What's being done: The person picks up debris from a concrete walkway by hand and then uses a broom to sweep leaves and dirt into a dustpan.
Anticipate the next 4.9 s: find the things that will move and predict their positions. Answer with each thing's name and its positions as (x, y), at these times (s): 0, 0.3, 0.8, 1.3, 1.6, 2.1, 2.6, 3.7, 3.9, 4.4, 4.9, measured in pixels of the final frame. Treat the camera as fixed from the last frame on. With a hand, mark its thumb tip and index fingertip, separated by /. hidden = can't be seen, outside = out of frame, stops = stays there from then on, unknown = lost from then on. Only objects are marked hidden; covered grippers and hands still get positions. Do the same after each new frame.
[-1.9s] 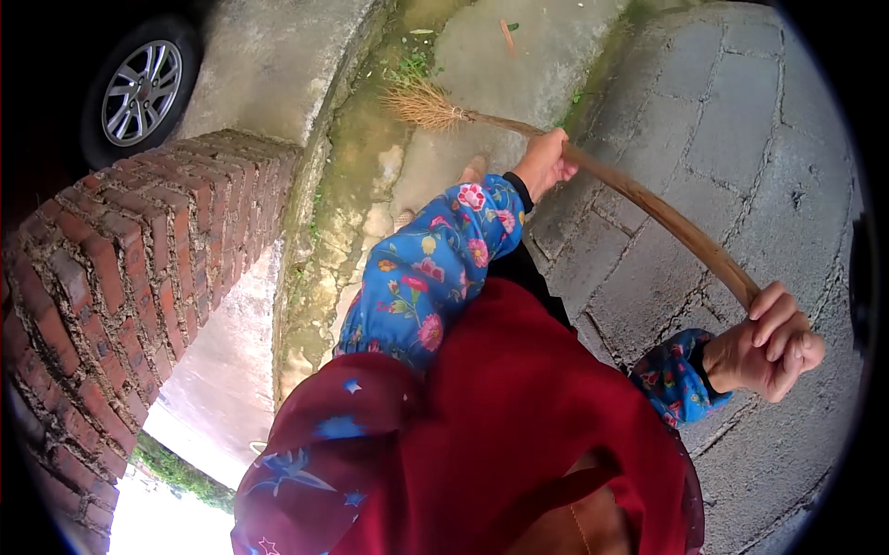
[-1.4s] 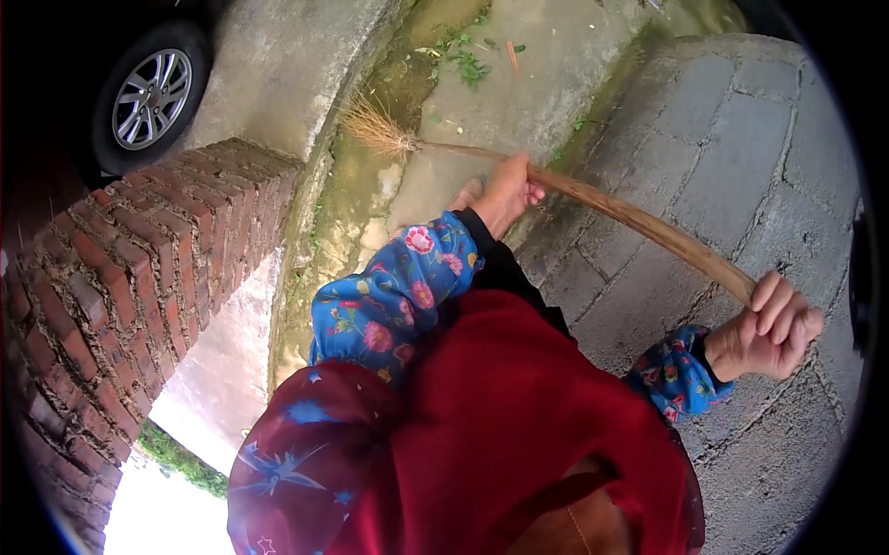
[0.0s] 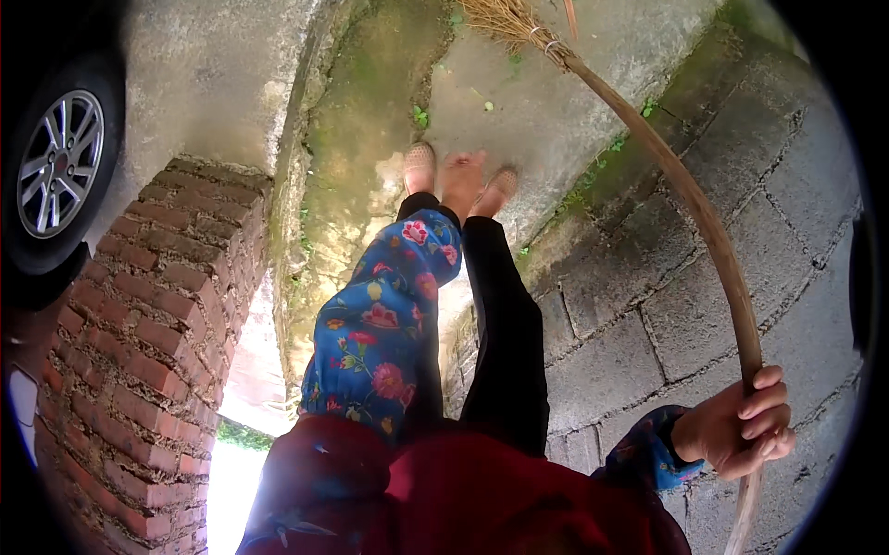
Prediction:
twig broom with wooden handle: (632, 121) (651, 129) (666, 136) (622, 134) (712, 204) (796, 447) hidden hidden hidden (529, 305) (522, 399)
small green weed: (421, 118) (415, 112) (416, 124) (400, 107) hidden hidden hidden hidden hidden hidden hidden
left hand: (485, 147)/(481, 160) (423, 115)/(412, 121) (410, 123)/(410, 131) (404, 109)/(399, 108) (445, 67)/(438, 68) (660, 275)/(659, 260) unknown

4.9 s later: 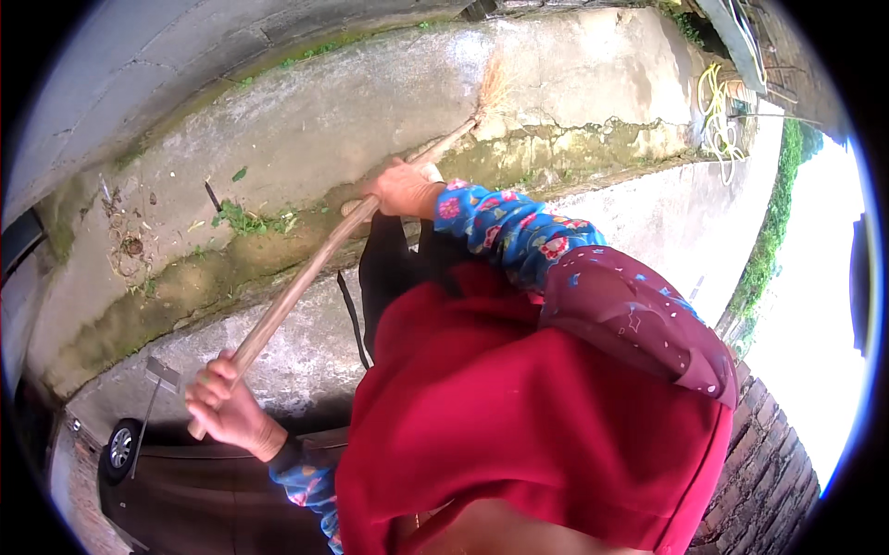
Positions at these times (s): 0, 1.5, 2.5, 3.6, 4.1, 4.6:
twig broom with wooden handle: (410, 166) (219, 280) (192, 327) hidden hidden (244, 313)
small green weed: hidden hidden hidden (259, 112) (255, 145) (255, 145)
left hand: (192, 398)/(219, 406) (261, 552)/(279, 543) (230, 550)/(250, 550) unknown
right hand: (382, 205)/(377, 199) (248, 308)/(243, 311) (213, 277)/(210, 274) (261, 115)/(267, 115) (294, 60)/(305, 60) (287, 119)/(288, 113)

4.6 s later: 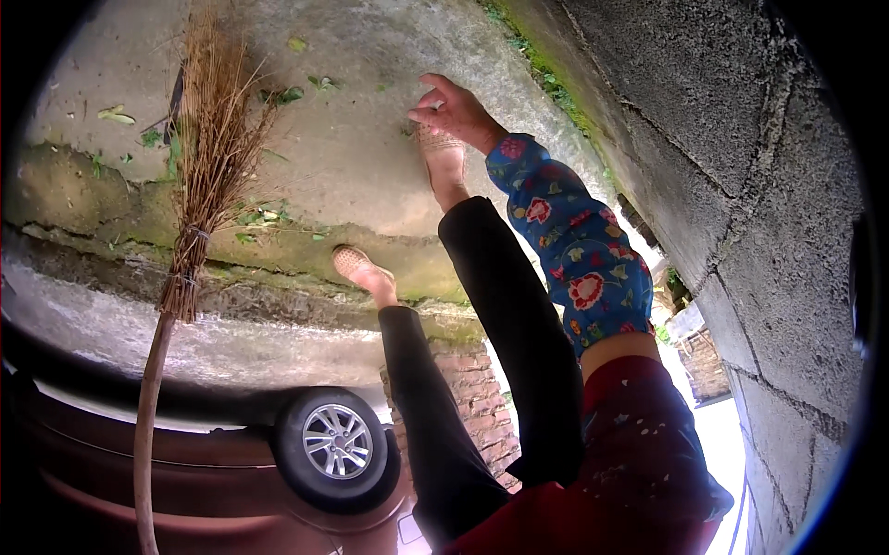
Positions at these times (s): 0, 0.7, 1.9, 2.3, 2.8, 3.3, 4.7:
twig broom with wooden handle: (154, 368) (148, 364) (103, 333) (82, 328) (185, 160) (191, 153) (227, 461)
small green weed: hidden hidden hidden hidden (598, 161) (598, 165) (195, 244)
left hand: outside (302, 276)/(300, 278) (355, 251)/(346, 246) (362, 257)/(351, 251) (354, 262)/(339, 253) (358, 259)/(341, 251) outside
right hand: (418, 112)/(421, 90) (550, 79)/(543, 79) (524, 194)/(518, 191) (574, 233)/(577, 231) (599, 161)/(599, 163) (603, 161)/(603, 160) (223, 260)/(226, 252)

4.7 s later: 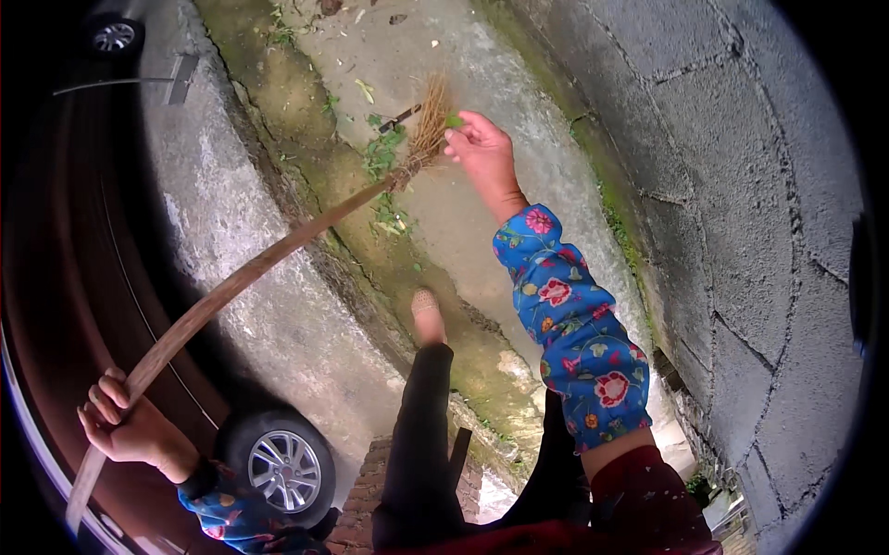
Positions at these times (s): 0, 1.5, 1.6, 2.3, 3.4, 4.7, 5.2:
twig broom with wooden handle: (313, 229) (346, 516) (357, 508) (229, 317) (116, 209) (88, 455) (342, 533)
left hand: (85, 406)/(110, 429) (68, 469)/(92, 489) (70, 457)/(96, 480) unknown
right hand: (455, 135)/(455, 137) (412, 398)/(434, 388) (419, 393)/(441, 384) (275, 279)/(277, 271) (234, 209)/(235, 203) (73, 432)/(82, 393) unknown

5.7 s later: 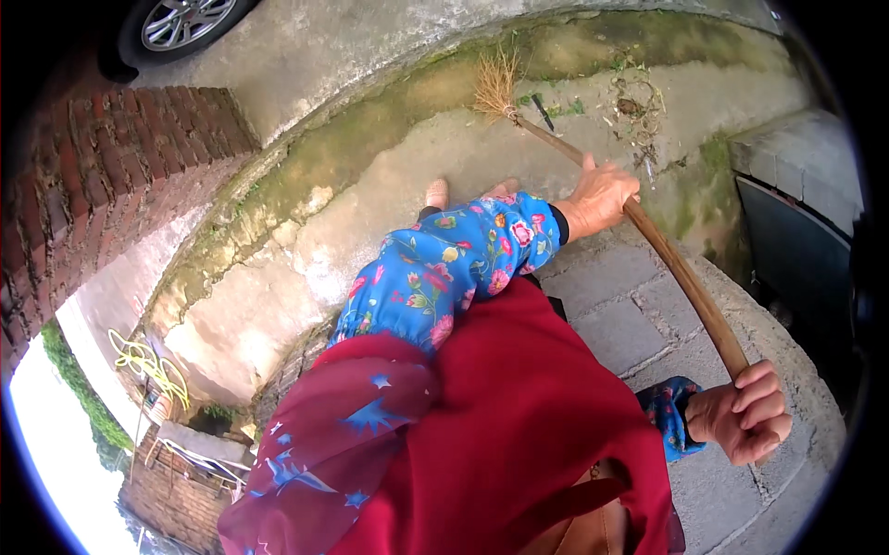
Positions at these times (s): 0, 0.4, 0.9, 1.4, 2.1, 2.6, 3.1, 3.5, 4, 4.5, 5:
twig broom with wooden handle: (576, 155) (529, 150) (498, 194) (609, 183) (680, 140) (668, 152) (678, 142) (680, 120) (679, 124) (681, 121) (683, 99)
left hand: (624, 206)/(624, 205) (563, 176)/(561, 175) (533, 212)/(531, 211) (644, 237)/(646, 234) (681, 181)/(683, 181) (662, 189)/(656, 187) (683, 183)/(680, 180) (678, 158)/(675, 156) (670, 166)/(670, 165) (661, 165)/(658, 163) (660, 151)/(656, 149)
right hand: (774, 442)/(749, 433) (770, 294)/(743, 311) (753, 306)/(732, 312) (797, 445)/(777, 440) (822, 327)/(805, 333) (822, 305)/(808, 307) (833, 320)/(818, 322) (826, 280)/(811, 288) (816, 287)/(802, 295) (803, 292)/(788, 299) (804, 274)/(789, 281)

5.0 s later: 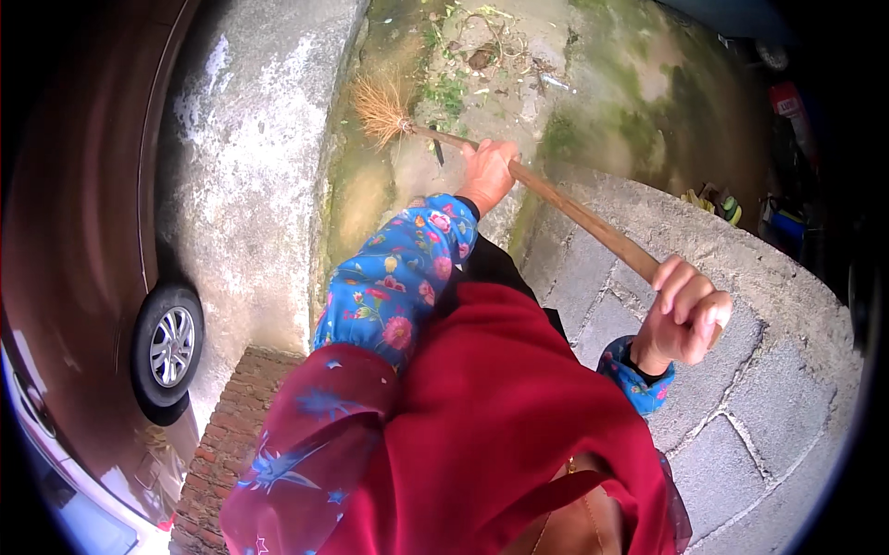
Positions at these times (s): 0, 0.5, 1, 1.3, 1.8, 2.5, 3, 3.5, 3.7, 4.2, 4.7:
twig broom with wooden handle: (472, 147) (502, 201) (579, 144) (551, 221) (594, 156) (496, 13) outside outside outside outside outside
left hand: (522, 160)/(517, 163) (554, 220)/(549, 219) (631, 163)/(620, 166) (581, 212)/(567, 218) (646, 173)/(634, 177) (538, 71)/(539, 69) (549, 56)/(554, 54) (540, 39)/(542, 39) (484, 16)/(484, 13) outside outside
right hand: (723, 315)/(705, 324) (776, 390)/(758, 383) (813, 405)/(804, 380) (809, 325)/(793, 303) (836, 384)/(831, 355) (814, 173)/(787, 193) (828, 174)/(799, 194) (798, 141)/(776, 161) outside/(664, 7) unknown

